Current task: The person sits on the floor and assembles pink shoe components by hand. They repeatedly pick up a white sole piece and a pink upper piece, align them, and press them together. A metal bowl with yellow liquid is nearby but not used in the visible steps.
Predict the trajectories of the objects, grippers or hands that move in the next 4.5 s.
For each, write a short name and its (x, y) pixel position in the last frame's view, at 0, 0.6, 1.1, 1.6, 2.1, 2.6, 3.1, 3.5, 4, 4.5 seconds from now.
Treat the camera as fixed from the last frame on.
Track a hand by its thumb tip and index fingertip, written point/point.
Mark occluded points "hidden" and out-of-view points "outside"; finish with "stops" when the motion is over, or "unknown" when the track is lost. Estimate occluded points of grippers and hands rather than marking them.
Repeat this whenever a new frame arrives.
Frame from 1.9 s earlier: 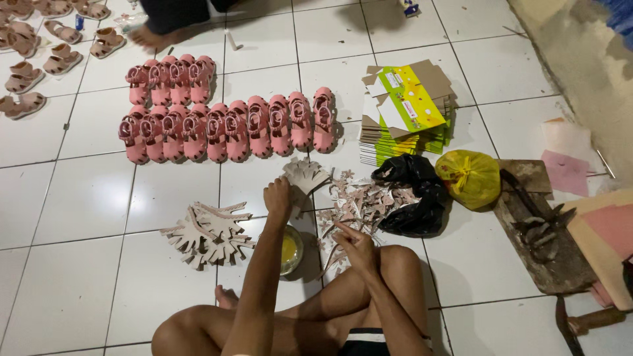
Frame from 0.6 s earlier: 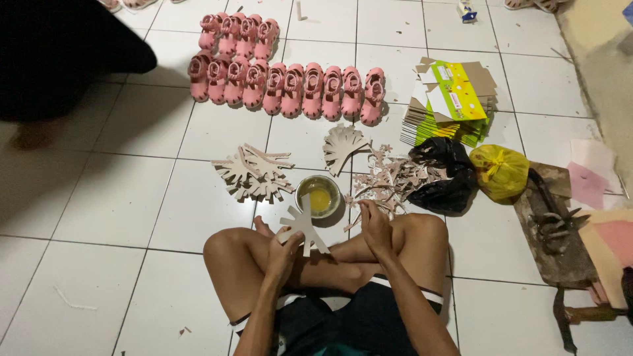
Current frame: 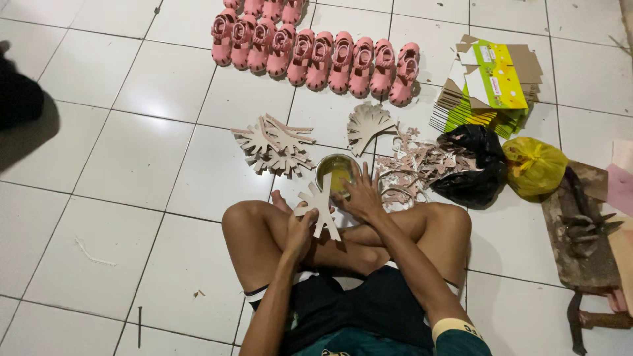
white fan-shaped shoe cutout: (320, 207) (325, 208) (334, 229) (351, 261) (354, 273) (352, 269) (351, 266) (351, 256) (352, 224) (353, 226)
left hand: (315, 211)/(317, 204) (319, 208)/(321, 205) (323, 222)/(327, 214) (344, 252)/(354, 219) (344, 260)/(360, 225) (346, 255)/(361, 220) (341, 253)/(356, 220) (342, 247)/(354, 215) (348, 237)/(350, 246) (350, 241)/(353, 242)
right hand: (330, 196)/(340, 180) (341, 211)/(349, 190) (390, 213)/(370, 201) (407, 247)/(375, 211) (412, 255)/(376, 216) (398, 280)/(371, 237) (396, 269)/(371, 225) (385, 279)/(364, 246) (375, 258)/(381, 222) (376, 258)/(371, 233)

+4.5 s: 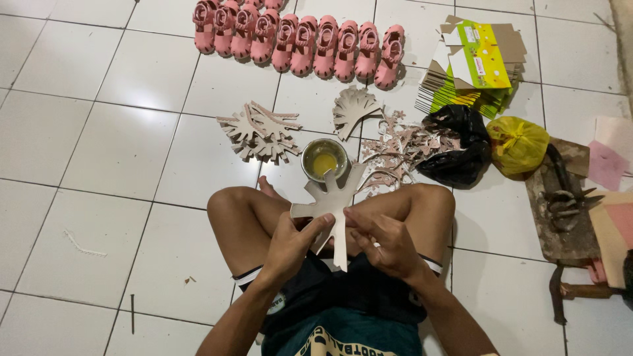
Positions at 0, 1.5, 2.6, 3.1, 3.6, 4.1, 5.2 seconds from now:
white fan-shaped shoe cutout: (332, 204) (329, 188) (317, 166) (301, 162) (296, 173) (301, 177) (313, 180)
left hand: (328, 217)/(333, 220) (325, 209)/(331, 212) (317, 187)/(325, 185) (310, 178)/(308, 173) (303, 188)/(303, 184) (307, 189)/(309, 186) (308, 183)/(310, 182)
right hand: (354, 233)/(348, 208) (352, 233)/(340, 213) (352, 234)/(338, 214) (386, 189)/(391, 171) (382, 165)/(391, 133) (385, 162)/(394, 142) (406, 139)/(425, 115)

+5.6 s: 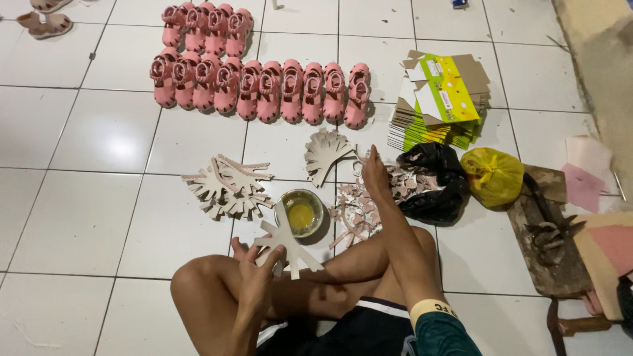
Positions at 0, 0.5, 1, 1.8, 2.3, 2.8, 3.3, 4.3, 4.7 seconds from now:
white fan-shaped shoe cutout: (285, 242) (297, 238) (296, 240) (296, 251) (291, 251) (285, 251) (294, 247) (329, 283) (326, 293)
thin pink floral trim strip: hidden hidden hidden hidden hidden hidden hidden (332, 264) (318, 260)
left hand: (280, 246)/(278, 239) (288, 242)/(286, 231) (289, 247)/(287, 236) (289, 260)/(286, 247) (281, 258)/(281, 249) (276, 255)/(277, 249) (284, 251)/(286, 245) (311, 259)/(299, 231) (310, 261)/(305, 238)
right hand: (362, 160)/(375, 135) (373, 183)/(383, 154) (387, 173)/(389, 146) (386, 187)/(410, 162) (387, 192)/(401, 168) (367, 184)/(384, 159) (384, 160)/(385, 146) (343, 266)/(357, 222) (327, 266)/(347, 224)

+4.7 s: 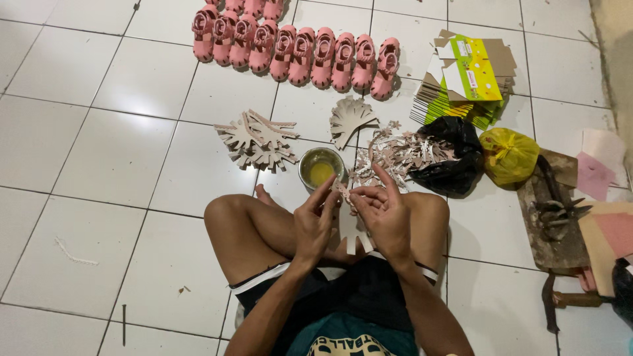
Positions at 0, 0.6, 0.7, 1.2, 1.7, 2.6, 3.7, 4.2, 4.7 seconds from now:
white fan-shaped shoe cutout: (349, 223) (346, 227) (346, 228) (344, 225) (343, 227) (337, 212) (333, 201) stops
left hand: (338, 195)/(334, 176) (334, 194)/(333, 180) (333, 194)/(333, 181) (332, 194)/(331, 182) (329, 193)/(329, 182) (333, 196)/(333, 182) (321, 194)/(318, 188) (329, 199)/(318, 188) (325, 199)/(314, 191)
right hand: (354, 197)/(375, 165) (346, 201)/(364, 169) (344, 203)/(362, 169) (343, 205)/(362, 170) (343, 206)/(361, 171) (348, 206)/(358, 173) (358, 199)/(379, 168) (359, 194)/(386, 164) (358, 195)/(381, 163)

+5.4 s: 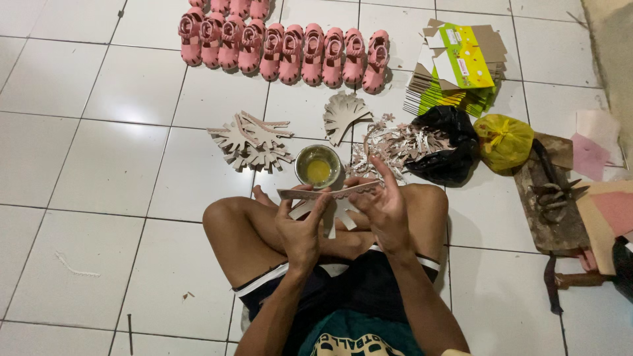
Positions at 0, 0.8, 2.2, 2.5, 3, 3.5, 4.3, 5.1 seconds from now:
white fan-shaped shoe cutout: (334, 202) (341, 208) (335, 204) (326, 202) (265, 147) (241, 130) stops
thin pink floral trim strip: (333, 193) (341, 196) (338, 195) (327, 194) (267, 136) (251, 121) stops
left hand: (325, 198)/(314, 187) (324, 193)/(329, 189) (332, 197)/(323, 181) (316, 195)/(305, 181) (260, 136)/(234, 123) (270, 158)/(260, 143) (339, 123)/(336, 101) (320, 111)/(314, 105)
right hand: (356, 196)/(372, 161) (353, 197)/(375, 167) (346, 196)/(369, 166) (364, 188)/(383, 164) (366, 204)/(370, 187) (367, 178)/(370, 167) (361, 168)/(361, 159) (353, 168)/(358, 157)

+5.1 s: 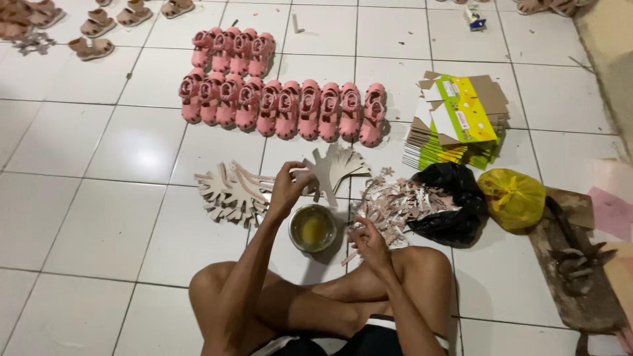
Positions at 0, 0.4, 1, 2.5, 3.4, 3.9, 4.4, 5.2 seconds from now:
white fan-shaped shoe cutout: (328, 172) (264, 262) (275, 293) (299, 353) (308, 307) (311, 294) (308, 296) (300, 291)
left hand: (312, 175)/(306, 168) (257, 261)/(259, 264) (268, 286)/(273, 266) (288, 335)/(303, 285) (300, 300)/(300, 258) (307, 303)/(314, 301) (305, 304)/(314, 304) (305, 310)/(310, 303)
right hand: (349, 230)/(355, 216) (312, 254)/(319, 225) (317, 266)/(325, 241) (348, 352)/(323, 298) (334, 336)/(333, 299) (338, 299)/(333, 272) (339, 301)/(328, 278) (339, 307)/(329, 283)

